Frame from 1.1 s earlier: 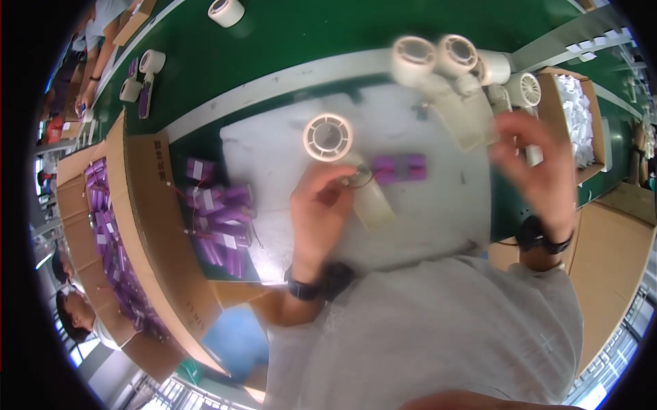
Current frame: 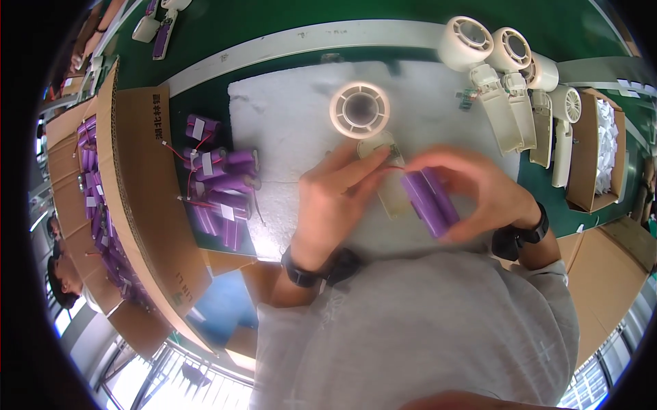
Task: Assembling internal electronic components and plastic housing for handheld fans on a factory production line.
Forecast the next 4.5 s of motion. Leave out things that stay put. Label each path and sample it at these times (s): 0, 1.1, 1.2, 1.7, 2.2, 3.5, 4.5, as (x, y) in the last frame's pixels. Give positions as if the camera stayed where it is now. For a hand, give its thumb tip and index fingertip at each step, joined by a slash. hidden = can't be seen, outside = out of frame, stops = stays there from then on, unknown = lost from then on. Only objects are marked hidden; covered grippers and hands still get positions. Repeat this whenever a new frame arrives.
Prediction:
cream handheld fan housing: (374, 143) (381, 140) (381, 140) (402, 141) (409, 135) outside outside
purple battery pack: (429, 202) (404, 188) (404, 187) (424, 177) (428, 165) outside outside
cream handheld fan housing: hidden hidden hidden outside outside outside (400, 233)
purple battery pack: (229, 183) (229, 183) (229, 183) (229, 183) (229, 183) (229, 183) (455, 169)
left hand: (379, 177)/(384, 148) (370, 174)/(393, 147) (372, 171)/(394, 145) (411, 167)/(421, 137) (423, 164)/(429, 124) (326, 180)/(304, 158) (403, 187)/(405, 155)
right hand: (443, 244)/(404, 163) (422, 217)/(409, 186) (422, 214)/(411, 186) (437, 202)/(437, 179) (435, 164)/(426, 142) outside (427, 185)/(427, 156)

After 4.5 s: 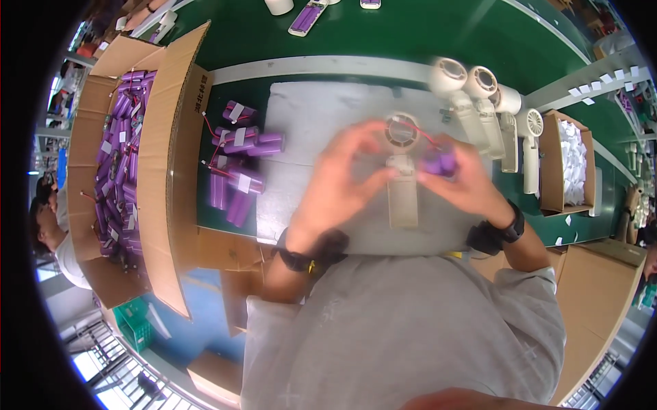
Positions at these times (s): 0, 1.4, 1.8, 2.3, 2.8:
cream handheld fan housing: (401, 167) (410, 134) stops
purple battery pack: (439, 164) (420, 177) (415, 181) (435, 175) (422, 184)
left hand: (398, 176)/(401, 147) (379, 169)/(397, 156) (371, 173)/(387, 165) (379, 173)/(383, 162) (386, 170)/(387, 164)
right hand: (416, 183)/(417, 159) (401, 172)/(410, 164) (402, 176)/(403, 163) (404, 176)/(419, 155) (394, 187)/(405, 164)

